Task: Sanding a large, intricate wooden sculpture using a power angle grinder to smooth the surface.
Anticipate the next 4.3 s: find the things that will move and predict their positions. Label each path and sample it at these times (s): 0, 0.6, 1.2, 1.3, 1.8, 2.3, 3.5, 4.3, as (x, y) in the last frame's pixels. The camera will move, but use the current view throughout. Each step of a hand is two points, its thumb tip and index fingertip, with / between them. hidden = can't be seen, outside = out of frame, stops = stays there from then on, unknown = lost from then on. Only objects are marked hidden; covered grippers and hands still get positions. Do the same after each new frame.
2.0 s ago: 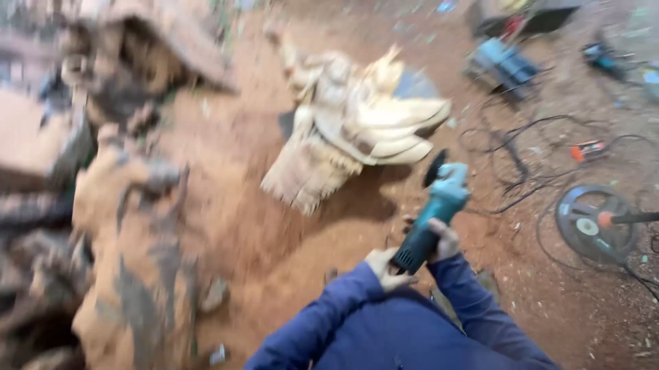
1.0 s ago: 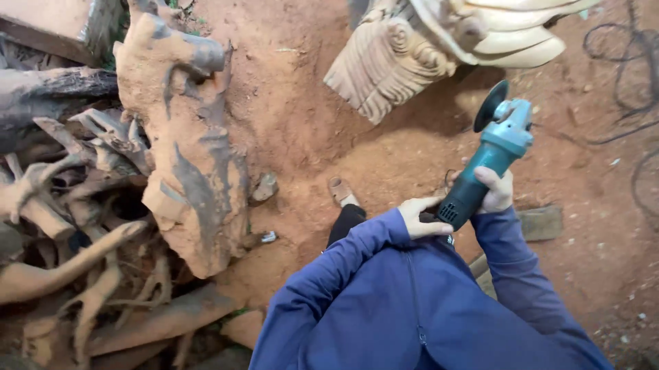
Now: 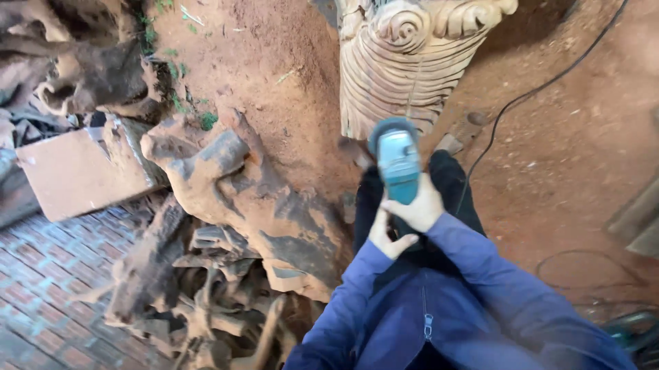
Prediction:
teal corded angle grinder: (399, 177) (323, 133) (323, 125) (324, 127) (329, 144) (338, 154) (368, 172) (356, 173)
left hand: (421, 235)/(393, 191) (330, 185)/(323, 146) (325, 179)/(323, 141) (326, 181)/(325, 144) (331, 197)/(332, 161) (342, 204)/(338, 166) (383, 213)/(370, 175) (365, 217)/(351, 182)
right hand: (387, 204)/(412, 180) (306, 143)/(332, 132) (305, 134)/(330, 125) (306, 136)/(332, 128) (311, 152)/(338, 142) (324, 167)/(348, 152) (356, 184)/(374, 170) (346, 189)/(367, 172)

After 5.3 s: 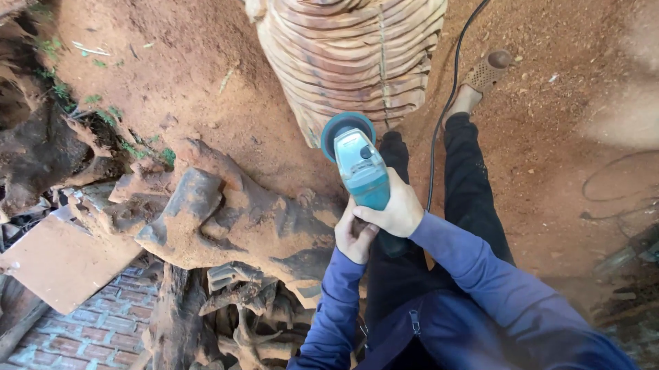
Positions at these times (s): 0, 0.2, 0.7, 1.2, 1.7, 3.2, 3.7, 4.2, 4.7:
teal corded angle grinder: (368, 185) (392, 183) (373, 193) (352, 183) (307, 157) (383, 156) (384, 158) (379, 161) (425, 148)
left hand: (376, 221)/(355, 185) (400, 223)/(374, 187) (389, 232)/(372, 202) (359, 211)/(355, 189) (314, 197)/(296, 161) (384, 197)/(371, 162) (391, 194)/(386, 184) (376, 183)/(376, 174) (425, 161)/(411, 146)
right hand: (353, 208)/(376, 177) (373, 205)/(391, 171) (373, 223)/(392, 187) (346, 213)/(368, 182) (296, 187)/(323, 151) (369, 186)/(400, 156) (377, 188)/(403, 155) (382, 191)/(397, 154) (403, 187)/(419, 152)

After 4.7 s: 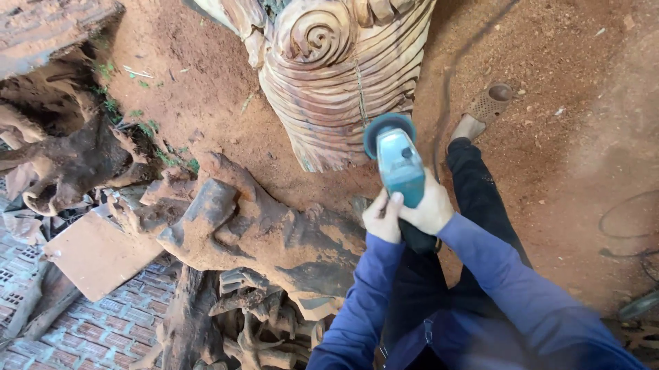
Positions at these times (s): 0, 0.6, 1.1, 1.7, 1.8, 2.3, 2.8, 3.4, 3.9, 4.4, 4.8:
teal corded angle grinder: (404, 180) (413, 172) (357, 187) (371, 186) (385, 179) (379, 186) (451, 172) (399, 176) (376, 181) (418, 167) (434, 159)
left hand: (403, 192)/(392, 178) (414, 185)/(403, 173) (385, 226)/(356, 195) (400, 221)/(365, 195) (413, 218)/(376, 190) (410, 223)/(372, 198) (464, 205)/(430, 174) (425, 212)/(387, 188) (400, 213)/(363, 192) (445, 197)/(404, 176) (463, 193)/(423, 170)
right hand: (382, 215)/(399, 183) (394, 203)/(413, 173) (355, 217)/(368, 184) (405, 209)/(416, 177) (407, 206)/(418, 173) (407, 205)/(417, 172) (433, 190)/(443, 173) (394, 204)/(400, 171) (373, 212)/(382, 176) (416, 196)/(420, 163) (428, 191)/(433, 163)

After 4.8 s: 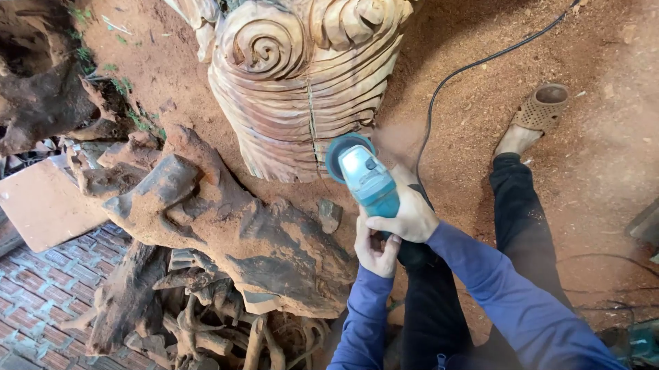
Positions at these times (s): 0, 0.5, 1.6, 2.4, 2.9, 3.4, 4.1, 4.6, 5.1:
teal corded angle grinder: (376, 192) (362, 203) (390, 196) (393, 190) (367, 201) (386, 196) (398, 175) (407, 171) (469, 153)
left hand: (395, 234)/(363, 201) (386, 239)/(351, 210) (408, 242)/(383, 208) (410, 234)/(370, 199) (385, 242)/(354, 210) (403, 241)/(370, 206) (415, 223)/(377, 186) (422, 218)/(388, 183) (473, 202)/(447, 166)
right hand: (361, 224)/(376, 195) (354, 236)/(369, 195) (376, 227)/(386, 185) (380, 212)/(392, 195) (352, 223)/(367, 193) (376, 226)/(394, 193) (384, 206)/(399, 178) (394, 202)/(415, 169) (444, 183)/(468, 155)

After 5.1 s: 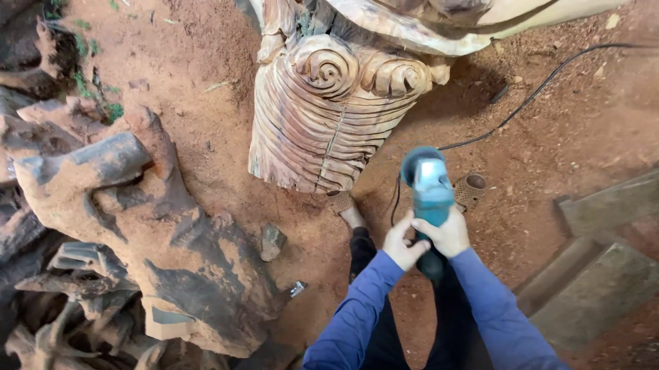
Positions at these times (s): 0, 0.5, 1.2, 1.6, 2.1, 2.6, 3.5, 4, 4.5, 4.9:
teal corded angle grinder: (432, 201) (388, 161) (411, 162) (435, 154) (433, 145) (448, 145) (511, 110) (525, 150) (363, 176) (406, 175)
left hand: (429, 242)/(412, 209) (392, 184)/(383, 169) (413, 187)/(409, 184) (461, 172)/(447, 166) (465, 158)/(447, 151) (477, 165)/(460, 157) (542, 135)/(516, 135) (550, 179)/(515, 170) (377, 196)/(366, 189) (419, 196)/(405, 192)
right hand: (412, 220)/(431, 204) (389, 191)/(401, 163) (415, 188)/(429, 165) (456, 176)/(463, 151) (458, 168)/(460, 142) (473, 177)/(477, 149) (543, 142)/(552, 117) (520, 185)/(534, 160) (379, 205)/(385, 183) (410, 199)/(419, 181)

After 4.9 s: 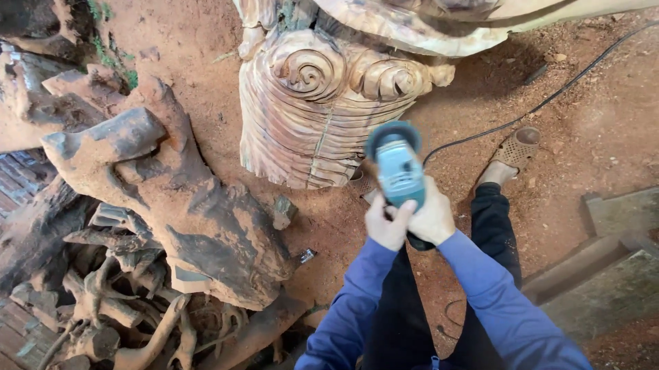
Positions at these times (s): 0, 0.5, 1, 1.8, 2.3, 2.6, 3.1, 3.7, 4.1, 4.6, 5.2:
teal corded angle grinder: (402, 180) (417, 164) (414, 162) (431, 149) (420, 140) (403, 136) (416, 132) (417, 132) (413, 139) (409, 136) (422, 121)
left hand: (413, 202)/(400, 196) (432, 188)/(412, 176) (429, 186)/(405, 173) (444, 172)/(425, 162) (444, 157)/(422, 150) (427, 151)/(407, 147) (436, 148)/(414, 142) (439, 148)/(417, 141) (433, 152)/(416, 145) (429, 150)/(413, 144) (444, 132)/(416, 127)
right hand: (401, 207)/(415, 187) (406, 190)/(415, 171) (406, 191)/(415, 170) (437, 177)/(440, 154) (424, 165)/(432, 140) (416, 159)/(420, 137) (426, 154)/(429, 134) (429, 158)/(436, 138) (427, 163)/(434, 142) (427, 163)/(434, 141) (432, 143)/(434, 124)

